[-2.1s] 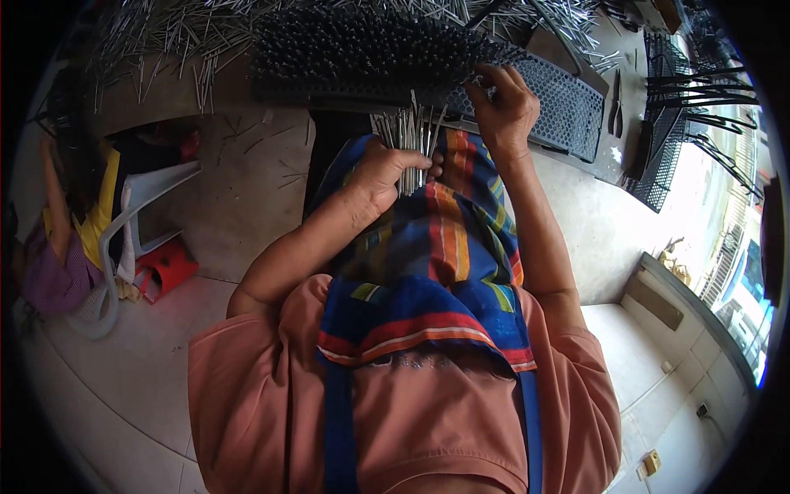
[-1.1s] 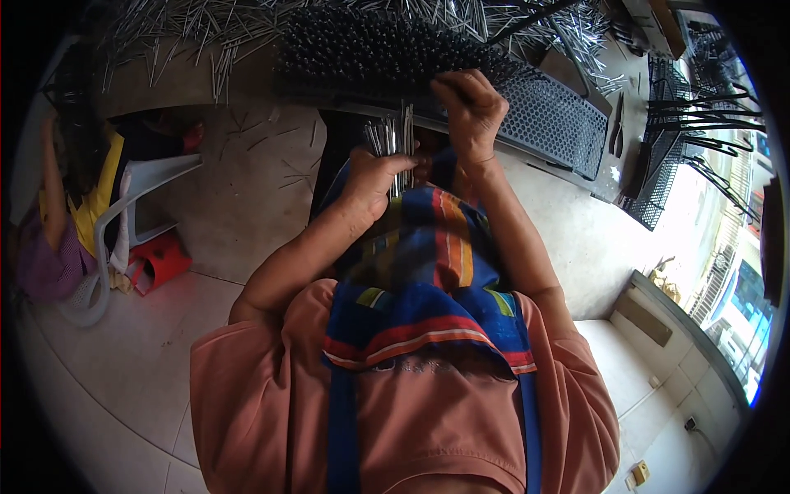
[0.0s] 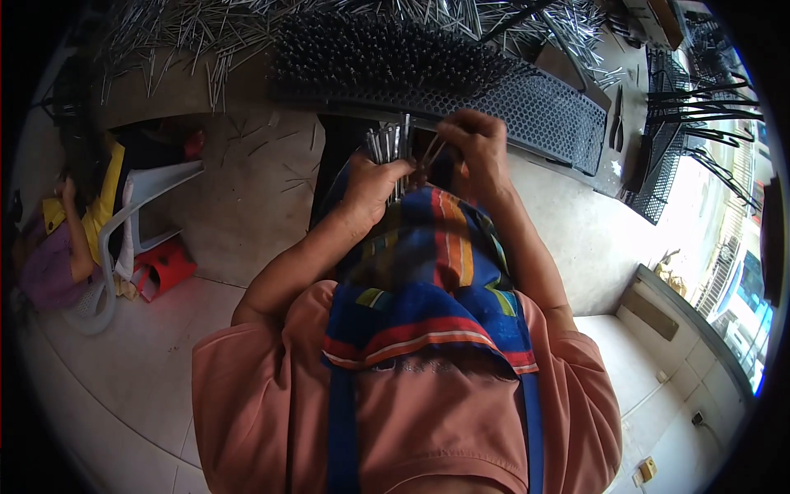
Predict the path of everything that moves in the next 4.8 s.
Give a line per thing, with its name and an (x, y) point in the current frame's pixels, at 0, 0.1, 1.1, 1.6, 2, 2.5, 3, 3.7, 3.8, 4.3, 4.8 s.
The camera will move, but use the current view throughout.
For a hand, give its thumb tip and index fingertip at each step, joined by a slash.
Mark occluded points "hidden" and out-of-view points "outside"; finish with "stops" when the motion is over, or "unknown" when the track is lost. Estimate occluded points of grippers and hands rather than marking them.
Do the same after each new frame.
bundle of thin metal rods: (393, 151) (390, 153) (391, 158) (386, 159) (388, 163) (390, 153) (405, 151) (407, 146) (407, 145) (410, 146) (419, 144)
left hand: (415, 166)/(416, 152) (409, 171)/(411, 158) (409, 176)/(412, 166) (405, 173)/(411, 165) (406, 182)/(408, 160) (412, 170)/(414, 148) (428, 164)/(428, 151) (426, 161)/(430, 154) (426, 160)/(431, 152) (433, 161)/(435, 146) (439, 160)/(441, 156)
right hand: (441, 124)/(442, 127) (463, 108)/(462, 109) (443, 83)/(444, 72) (444, 88)/(438, 63) (411, 103)/(404, 87) (429, 96)/(429, 82) (491, 94)/(490, 93) (465, 85)/(465, 78) (463, 84)/(463, 78) (497, 98)/(496, 100) (478, 96)/(482, 88)

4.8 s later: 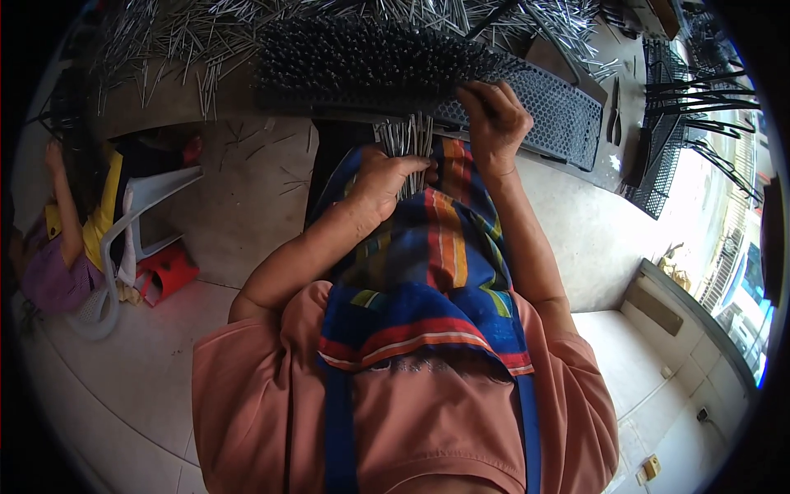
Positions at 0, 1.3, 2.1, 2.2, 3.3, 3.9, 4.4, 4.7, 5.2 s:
bundle of thin metal rods: (406, 146) (393, 179) (386, 161) (384, 160) (386, 151) (386, 153) (390, 150) (396, 149) (400, 181)
left hand: (427, 160)/(429, 156) (408, 198)/(413, 182) (404, 176)/(407, 165) (404, 175)/(406, 164) (408, 162)/(410, 147) (405, 165)/(410, 157) (408, 162)/(413, 155) (418, 162)/(422, 147) (411, 195)/(417, 180)
right hand: (464, 94)/(467, 86) (449, 85)/(449, 82) (430, 83)/(432, 78) (435, 88)/(437, 82) (418, 120)/(420, 115) (447, 88)/(451, 84) (426, 90)/(426, 82) (427, 125)/(427, 121) (462, 96)/(467, 91)

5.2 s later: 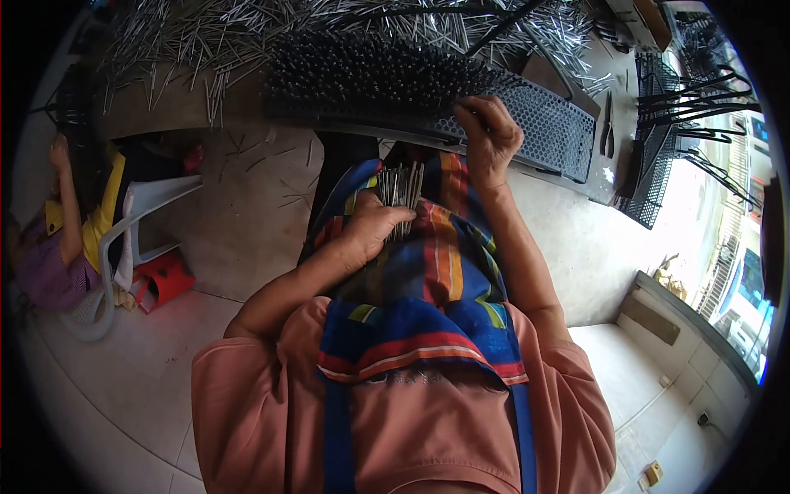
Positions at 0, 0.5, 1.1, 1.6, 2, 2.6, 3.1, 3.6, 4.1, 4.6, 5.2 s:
bundle of thin metal rods: (400, 193) (399, 168) (393, 165) (400, 182) (407, 168) (402, 164) (366, 173) (367, 191) (352, 179) (347, 170) (343, 169)
left hand: (411, 207)/(417, 192) (416, 183)/(420, 171) (416, 179)/(419, 166) (414, 196)/(419, 186) (424, 181)/(429, 172) (424, 178)/(427, 162) (393, 176)/(395, 166) (383, 201)/(386, 187) (372, 184)/(374, 176) (368, 174)/(369, 163) (365, 170)/(367, 160)
right hand: (461, 110)/(466, 105) (451, 112)/(455, 104) (465, 127)/(463, 129) (479, 113)/(485, 108) (466, 110)/(468, 104) (452, 127)/(454, 120) (404, 139)/(408, 145) (386, 92)/(387, 89) (378, 96)/(378, 90) (363, 95)/(362, 87) (371, 109)/(370, 95)

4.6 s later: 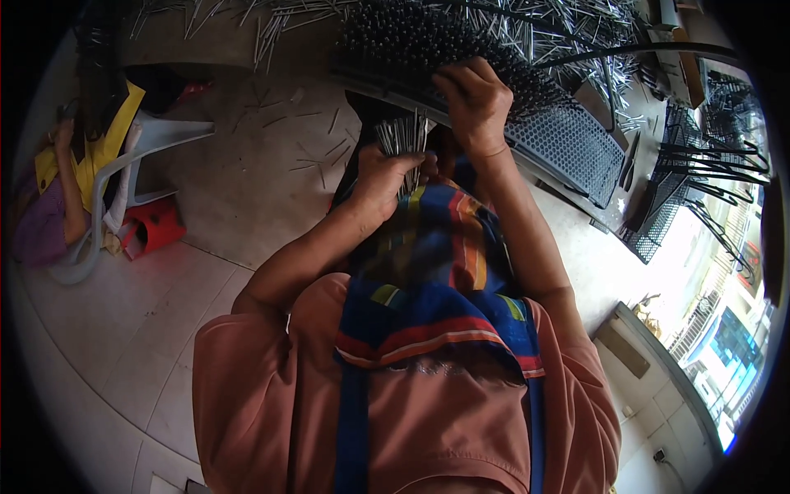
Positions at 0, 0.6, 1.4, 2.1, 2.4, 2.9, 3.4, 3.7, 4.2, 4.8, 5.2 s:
bundle of thin metal rods: (402, 144) (401, 142) (409, 139) (414, 170) (414, 153) (417, 145) (423, 160) (424, 159) (425, 147) (437, 153) (434, 172)
left hand: (424, 154)/(425, 144) (424, 149)/(426, 139) (431, 150)/(434, 138) (431, 182)/(434, 169) (436, 165)/(438, 152) (443, 155)/(445, 143) (440, 172)/(445, 161) (440, 171)/(447, 160) (445, 160)/(451, 147) (462, 165)/(469, 152) (449, 183)/(455, 177)
right hand: (444, 76)/(446, 68) (448, 91)/(451, 78) (448, 97)/(456, 93) (484, 89)/(486, 85) (465, 93)/(466, 87) (465, 101)/(469, 97) (500, 95)/(505, 93) (489, 98)/(493, 93) (477, 92)/(477, 83) (478, 140)/(480, 142) (509, 105)/(514, 103)

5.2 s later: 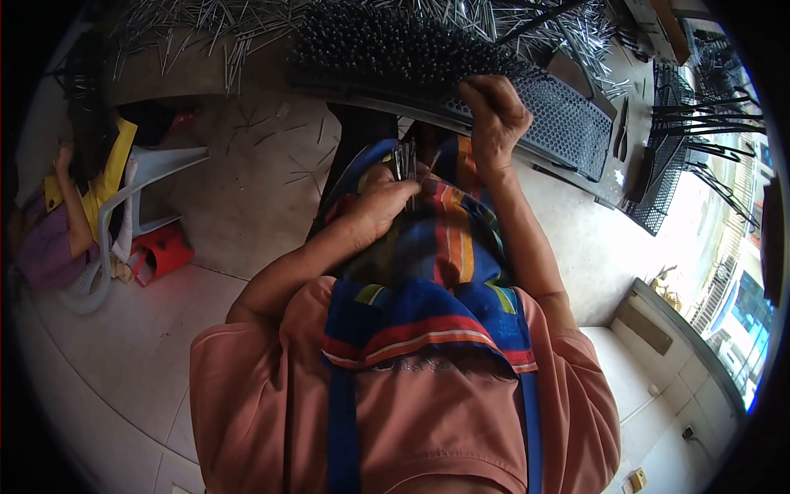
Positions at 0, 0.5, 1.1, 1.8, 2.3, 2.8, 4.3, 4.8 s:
bundle of thin metal rods: (406, 167) (405, 148) (405, 146) (407, 162) (417, 150) (416, 146) (431, 147) (439, 148)
left hand: (422, 177)/(428, 169) (420, 155)/(426, 149) (428, 155)/(433, 144) (424, 177)/(431, 169) (437, 163)/(440, 154) (436, 153)/(440, 144) (453, 158)/(458, 149) (464, 156)/(468, 146)
right hand: (467, 87)/(471, 84) (448, 87)/(450, 81) (440, 131)/(442, 130) (485, 97)/(487, 94) (471, 98)/(475, 92) (468, 96)/(470, 90) (481, 104)/(483, 97) (473, 136)/(472, 140)

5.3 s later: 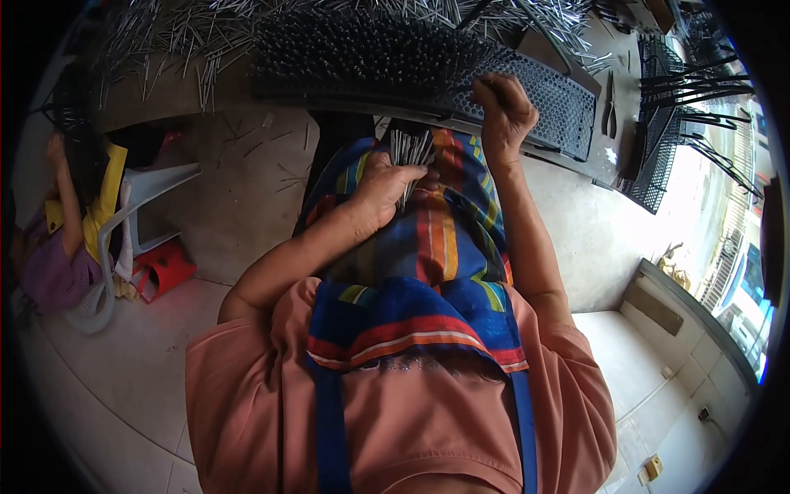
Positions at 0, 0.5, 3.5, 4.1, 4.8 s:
bundle of thin metal rods: (407, 158) (412, 141) (424, 140) (423, 142) (412, 144)
left hand: (424, 171)/(432, 161) (435, 149)/(439, 138) (441, 150)/(446, 137) (441, 151)/(445, 137) (427, 146)/(436, 140)
right hand: (477, 84)/(480, 80) (467, 82)/(467, 69) (468, 95)/(471, 86) (473, 93)/(475, 82) (479, 90)/(483, 88)

